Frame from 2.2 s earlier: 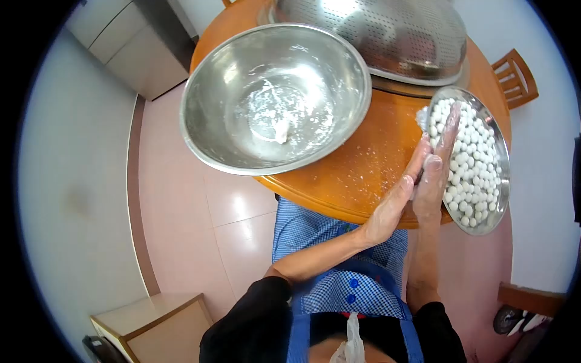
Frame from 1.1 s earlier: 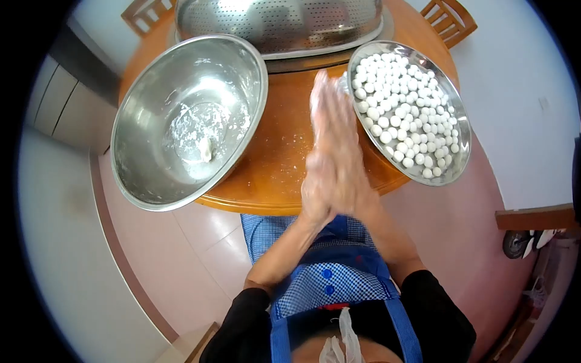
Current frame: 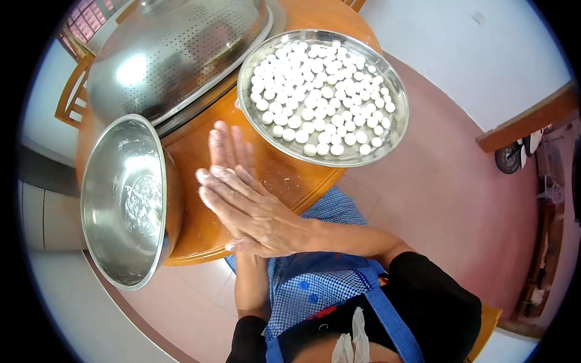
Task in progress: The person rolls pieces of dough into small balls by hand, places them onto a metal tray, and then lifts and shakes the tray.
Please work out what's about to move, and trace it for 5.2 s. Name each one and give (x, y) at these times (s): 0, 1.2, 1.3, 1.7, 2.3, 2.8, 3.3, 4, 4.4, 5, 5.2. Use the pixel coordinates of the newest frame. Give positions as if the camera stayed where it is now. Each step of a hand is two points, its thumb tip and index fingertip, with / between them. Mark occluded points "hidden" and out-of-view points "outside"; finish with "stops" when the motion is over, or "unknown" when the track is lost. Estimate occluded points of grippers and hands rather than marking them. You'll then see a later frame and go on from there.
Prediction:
small white dough ball: hidden (239, 199) (249, 205) (382, 55) hidden hidden hidden hidden hidden hidden hidden
white dough piece: (154, 221) (154, 221) (154, 221) (154, 221) (154, 221) (153, 225) (214, 175) (251, 182) (236, 189) (219, 172) (224, 168)
white dough piece: hidden hidden hidden hidden hidden hidden hidden hidden (267, 140) (244, 192) (232, 199)
left hand: (207, 194)/(222, 137) (160, 222)/(168, 160) (163, 236)/(166, 171) (199, 237)/(193, 197) (235, 217)/(223, 194) (237, 215)/(229, 196) (222, 209)/(185, 182) (254, 191)/(241, 176) (236, 198)/(228, 183) (205, 181)/(218, 157) (207, 177)/(223, 157)
right hand: (228, 247)/(202, 188) (245, 165)/(218, 164) (244, 186)/(227, 173) (378, 59)/(371, 40) (187, 125)/(171, 101) (147, 221)/(144, 224) (216, 178)/(205, 159) (259, 185)/(247, 173) (271, 142)/(258, 129) (256, 193)/(249, 185) (251, 195)/(235, 191)

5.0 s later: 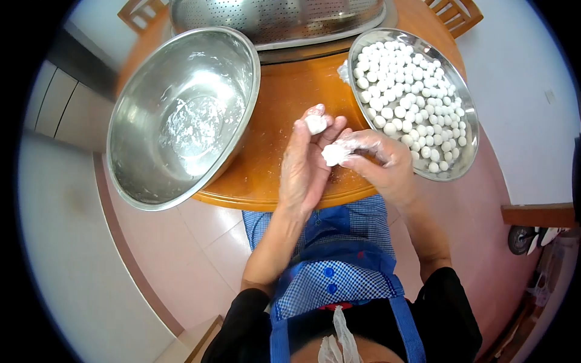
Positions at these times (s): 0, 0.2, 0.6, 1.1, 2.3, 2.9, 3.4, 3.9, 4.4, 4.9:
white dough piece: (316, 123) (316, 123) (319, 131) hidden (321, 119) hidden hidden (335, 119) hidden hidden
white dough piece: (334, 154) (317, 156) hidden hidden (321, 169) hidden hidden (337, 162) hidden hidden
left hand: (302, 125)/(321, 109) (296, 122)/(321, 112) (314, 135)/(327, 116) (296, 145)/(312, 122) (279, 137)/(305, 90) (306, 140)/(326, 106) (313, 137)/(331, 104) (296, 135)/(319, 89) (278, 117)/(303, 75) (297, 128)/(329, 86)
right hand: (345, 161)/(343, 150) (337, 161)/(326, 149) (322, 137)/(340, 82) (307, 153)/(313, 92) (317, 130)/(328, 75) (304, 163)/(318, 90) (331, 110)/(358, 53) (331, 135)/(345, 74) (302, 194)/(306, 131) (294, 199)/(300, 135)

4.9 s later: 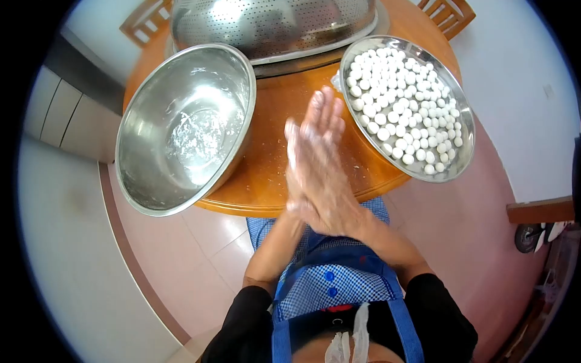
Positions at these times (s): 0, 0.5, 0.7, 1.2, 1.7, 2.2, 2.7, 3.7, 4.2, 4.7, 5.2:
white dough piece: hidden hidden (315, 133) hidden hidden hidden hidden hidden hidden (308, 150) (329, 163)
white dough piece: hidden hidden (328, 166) hidden hidden hidden (325, 169) hidden hidden (307, 170) (330, 179)
left hand: (289, 137)/(318, 97) (307, 150)/(323, 108) (302, 133)/(319, 115) (297, 143)/(315, 121) (280, 131)/(308, 102) (287, 154)/(316, 110) (294, 147)/(322, 118) (277, 128)/(296, 97) (274, 138)/(302, 103) (277, 134)/(304, 113) (318, 155)/(310, 116)
right hand: (289, 203)/(291, 143) (304, 138)/(326, 76) (333, 130)/(330, 84) (295, 165)/(303, 105) (286, 198)/(286, 138) (278, 181)/(284, 109) (295, 130)/(317, 71) (296, 189)/(300, 137) (277, 195)/(279, 132) (352, 131)/(333, 91) (343, 155)/(317, 142)

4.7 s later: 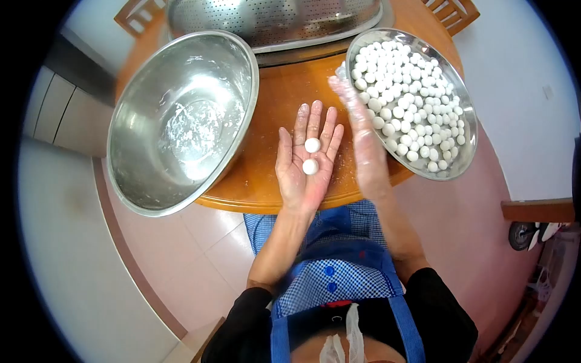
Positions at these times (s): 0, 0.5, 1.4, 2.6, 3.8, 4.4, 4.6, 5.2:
white dough piece: (312, 145) (334, 159) hidden hidden hidden hidden hidden hidden
white dough piece: (310, 166) (334, 176) hidden hidden hidden hidden hidden hidden
small white dough ball: hidden hidden hidden hidden hidden (165, 93) (167, 90) (172, 82)
left hand: (279, 128)/(308, 105) (327, 153)/(317, 109) (361, 88)/(355, 69) (356, 92)/(360, 81) (152, 105)/(167, 85) (209, 152)/(174, 89) (187, 148)/(163, 84) (194, 147)/(163, 88)
right hand: (364, 129)/(343, 84) (350, 152)/(321, 136) (470, 90)/(472, 70) (417, 80)/(420, 71) (148, 160)/(138, 98) (148, 79)/(142, 79) (148, 71)/(131, 91) (160, 90)/(155, 88)

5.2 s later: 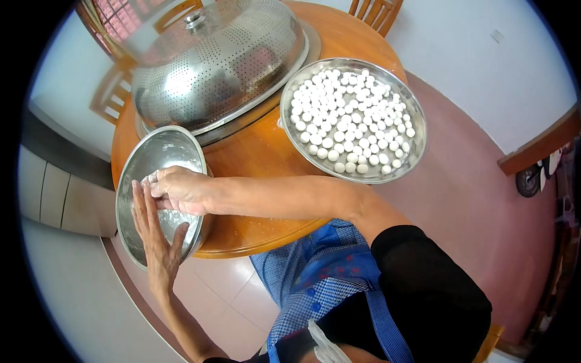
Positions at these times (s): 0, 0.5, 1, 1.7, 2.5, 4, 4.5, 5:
small white dough ball: (153, 180) (149, 197) (156, 212) (156, 216) hidden hidden (159, 226) (159, 228)
left hand: (182, 220)/(149, 186) (141, 213)/(144, 195) (150, 210)/(159, 205) (148, 209)/(153, 200) (140, 204)/(150, 187) (129, 226)/(134, 205) (145, 218)/(150, 201) (145, 218)/(147, 198)
right hand: (148, 187)/(144, 187) (153, 200)/(143, 193) (202, 173)/(182, 160) (360, 99)/(360, 90) (162, 211)/(153, 200) (127, 239)/(117, 196) (212, 184)/(199, 178) (385, 93)/(383, 82)

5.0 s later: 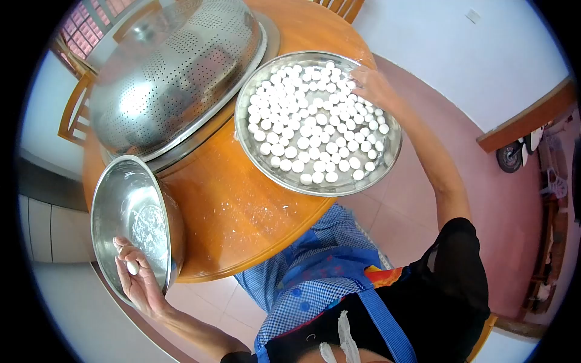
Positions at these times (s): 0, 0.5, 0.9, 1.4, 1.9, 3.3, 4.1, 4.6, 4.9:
small white dough ball: (133, 267) (132, 269) (133, 270) (132, 270) (131, 272) (130, 271) (129, 273) (131, 279) (130, 278)
small white dough ball: hidden hidden hidden hidden hidden (305, 71) (279, 62) (310, 52) (285, 64)
right hand: (352, 87)/(350, 75) (339, 85)/(334, 69) (328, 109)/(301, 105) (304, 91)/(279, 91) (293, 112)/(264, 113) (312, 77)/(311, 73) (283, 60)/(274, 62) (300, 36)/(296, 48) (286, 46)/(273, 60)

